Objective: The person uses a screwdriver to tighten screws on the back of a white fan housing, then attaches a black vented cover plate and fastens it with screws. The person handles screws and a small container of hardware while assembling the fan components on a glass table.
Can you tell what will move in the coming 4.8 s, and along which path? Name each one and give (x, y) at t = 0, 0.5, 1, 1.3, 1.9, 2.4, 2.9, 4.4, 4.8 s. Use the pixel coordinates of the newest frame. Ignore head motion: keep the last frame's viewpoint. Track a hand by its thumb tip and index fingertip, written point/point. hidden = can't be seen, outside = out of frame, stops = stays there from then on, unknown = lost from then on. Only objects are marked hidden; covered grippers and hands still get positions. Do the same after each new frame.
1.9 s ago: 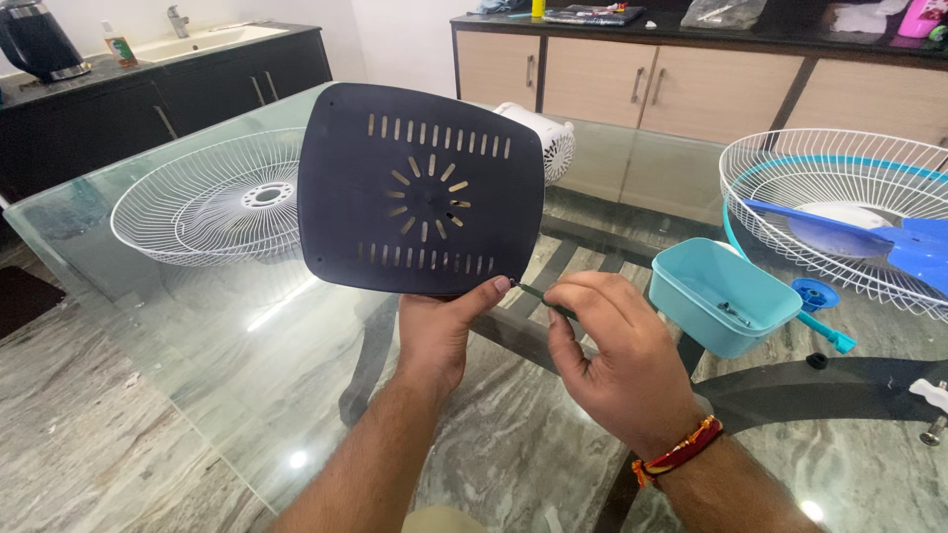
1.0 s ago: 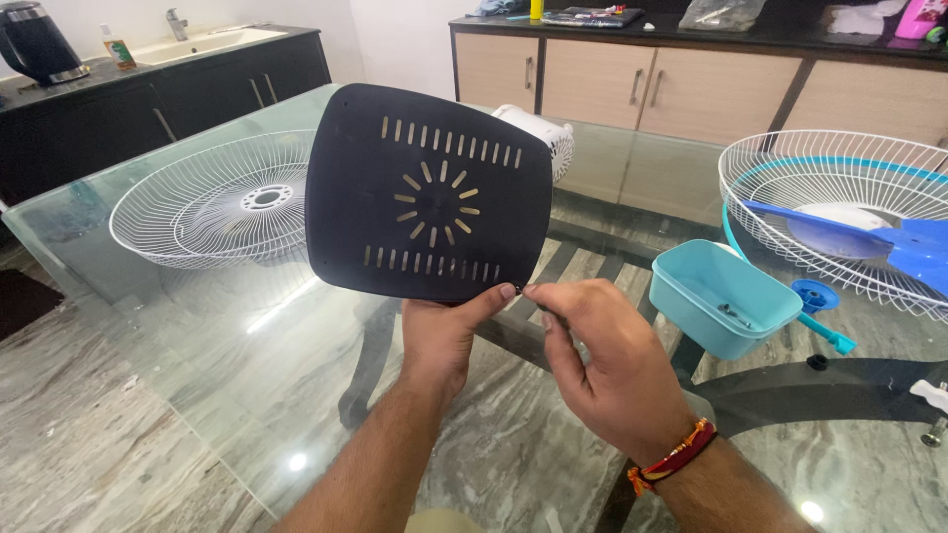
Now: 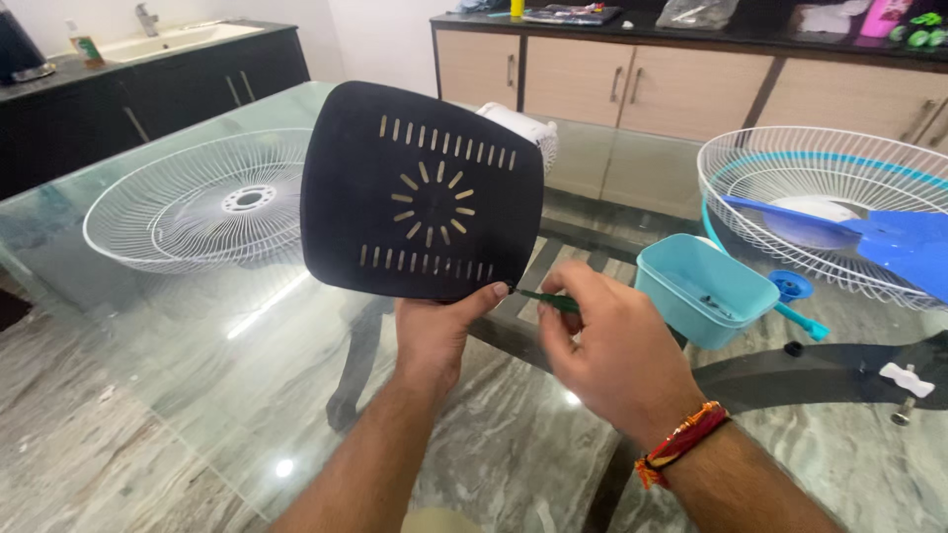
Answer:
green screwdriver: (551, 299) (537, 291) (534, 293) (543, 294) (540, 292) (541, 298) (546, 300) (555, 321) (552, 325)
right hand: (543, 311)/(550, 295) (548, 301)/(587, 323) (534, 290)/(572, 310) (532, 303)/(540, 290) (539, 304)/(559, 291) (535, 313)/(558, 289) (541, 313)/(567, 297) (540, 321)/(558, 315) (530, 318)/(556, 330)

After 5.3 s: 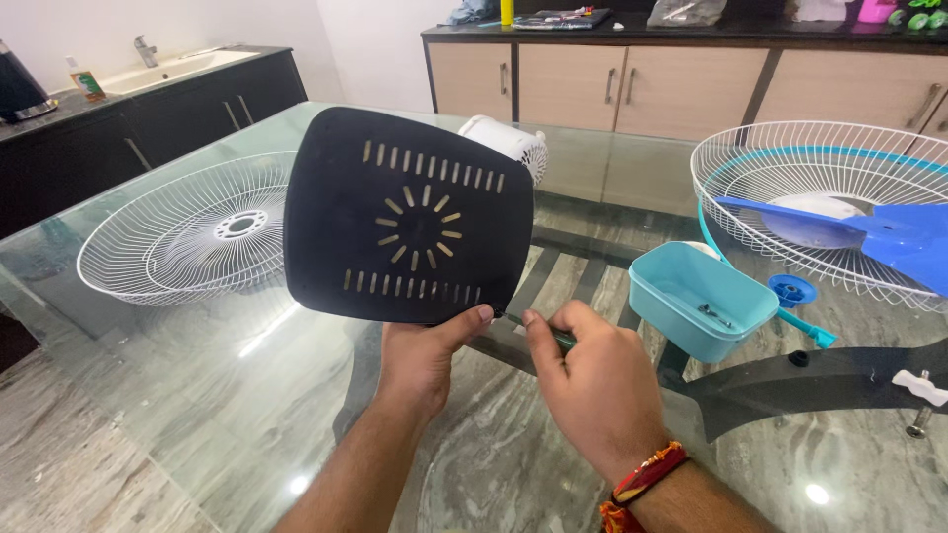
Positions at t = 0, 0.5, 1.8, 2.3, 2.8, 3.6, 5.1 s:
fan body with black vented plate: (409, 216) (405, 219) (404, 218) (410, 217) (416, 218) (408, 218) (429, 217)
green screwdriver: (555, 336) (532, 345) (535, 341) (539, 335) (549, 341) (540, 346) (538, 342)
right hand: (523, 315)/(545, 343) (519, 351)/(523, 328) (518, 343)/(541, 348) (525, 344)/(531, 336) (523, 335)/(526, 340) (532, 358)/(524, 333) (535, 354)/(529, 335)

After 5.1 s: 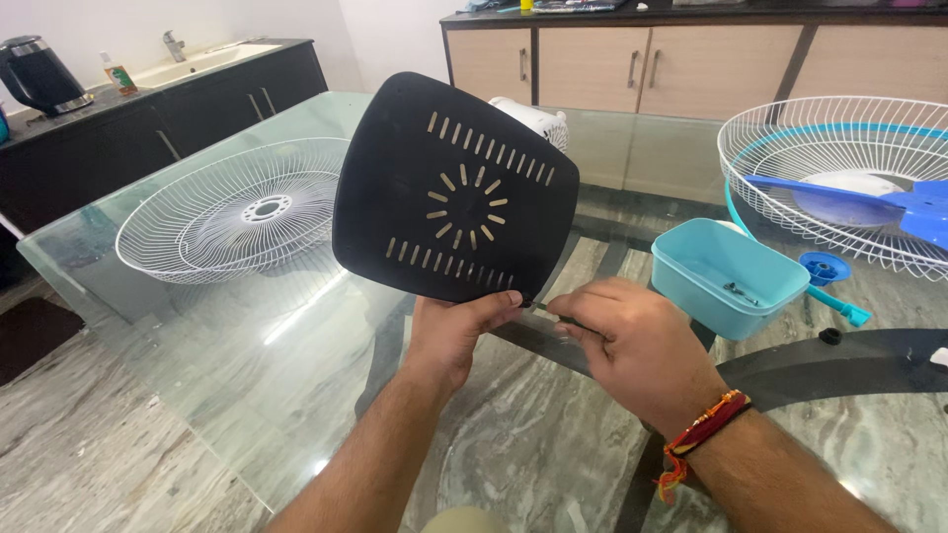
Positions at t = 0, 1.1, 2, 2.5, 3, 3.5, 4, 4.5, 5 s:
right hand: (561, 330)/(555, 312) (546, 328)/(555, 322) (550, 331)/(556, 327) (548, 329)/(556, 327) (544, 332)/(554, 332) (541, 336)/(554, 331) (542, 332)/(554, 330) (545, 316)/(543, 329) (547, 318)/(548, 327)

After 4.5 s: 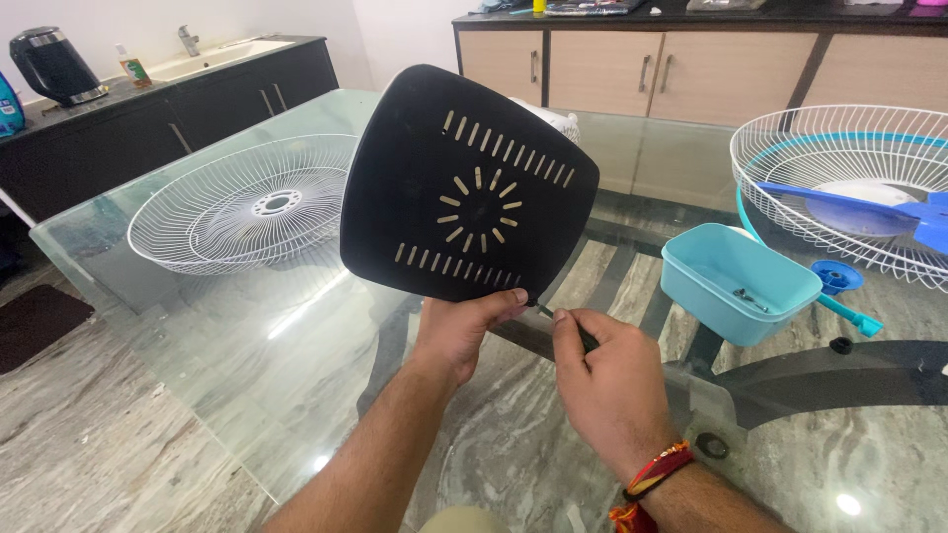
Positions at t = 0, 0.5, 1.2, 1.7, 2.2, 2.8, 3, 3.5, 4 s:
fan body with black vented plate: (467, 190) (455, 191) (455, 191) (454, 190) (452, 189) (453, 190) (452, 190) (450, 188) (438, 191)
green screwdriver: (579, 333) (583, 333) (573, 332) (567, 331) (568, 332) (563, 329) (566, 333) (580, 325) (642, 315)
left hand: (520, 293)/(505, 272) (517, 290)/(501, 265) (517, 287)/(502, 263) (517, 285)/(505, 263) (518, 284)/(509, 266) (515, 287)/(502, 265) (517, 287)/(506, 267) (515, 287)/(506, 266) (509, 281)/(493, 253)
right hand: (556, 314)/(552, 328) (558, 317)/(557, 326) (554, 326)/(562, 328) (549, 328)/(557, 321) (552, 328)/(562, 331) (548, 331)/(557, 325) (547, 325)/(554, 329) (560, 309)/(553, 315) (612, 293)/(606, 293)

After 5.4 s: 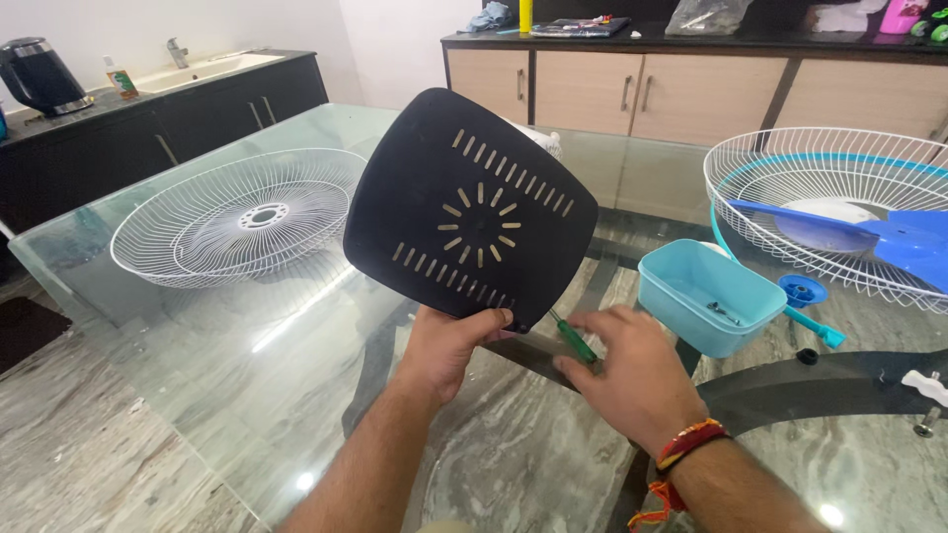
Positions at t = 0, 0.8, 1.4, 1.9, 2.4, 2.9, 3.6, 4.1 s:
fan body with black vented plate: (470, 212) (438, 207) (424, 210) (433, 210) (436, 207) (441, 207) (442, 209) (445, 214)
green screwdriver: (573, 339) (595, 301) (540, 323) (538, 328) (528, 322) (529, 325) (598, 317) (620, 332)
left hand: (504, 314)/(500, 286) (497, 300)/(480, 271) (493, 297)/(475, 272) (498, 299)/(484, 273) (502, 300)/(485, 273) (506, 301)/(493, 282) (499, 306)/(481, 276) (496, 311)/(483, 287)
right hand: (562, 360)/(572, 318) (604, 314)/(595, 287) (555, 348)/(547, 318) (542, 346)/(542, 325) (534, 348)/(535, 321) (532, 337)/(541, 346) (593, 321)/(589, 301) (631, 298)/(639, 278)

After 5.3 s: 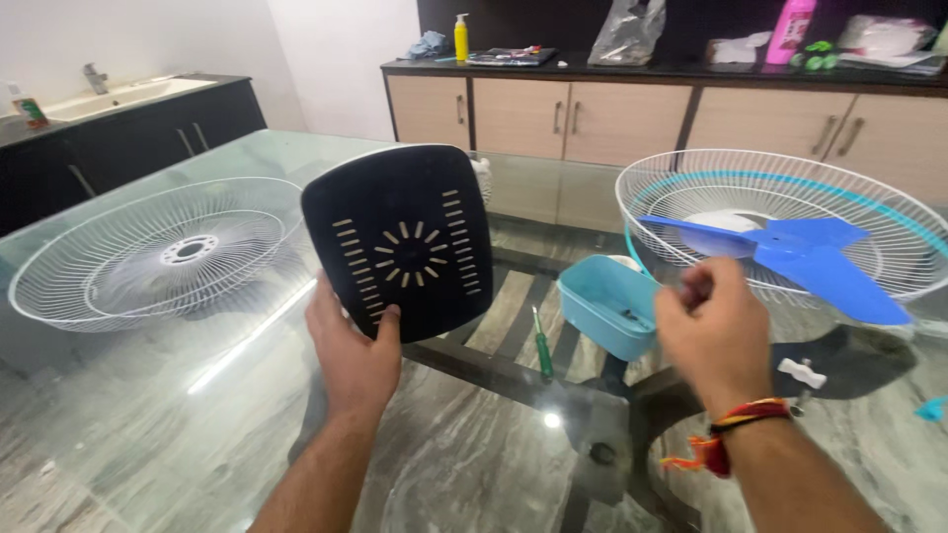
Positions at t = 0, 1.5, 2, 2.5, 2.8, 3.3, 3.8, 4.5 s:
teal plastic container: (610, 305) (610, 305) (610, 305) (604, 305) (603, 305) (597, 317) (601, 324) (605, 330)
small black rubber foot: hidden (551, 370) (526, 381) (490, 357) (489, 356) hidden hidden hidden
left hand: (393, 305)/(322, 262) (512, 398)/(521, 386) (513, 378)/(529, 371) (488, 363)/(478, 358) (480, 348)/(482, 301) (580, 368)/(552, 253) (578, 358)/(567, 275) (580, 359)/(572, 284)
right hand: (666, 293)/(686, 285) (556, 385)/(559, 311) (532, 398)/(535, 315) (615, 351)/(628, 312) (636, 347)/(630, 331) (672, 354)/(644, 349) (641, 370)/(619, 317) (622, 390)/(615, 324)

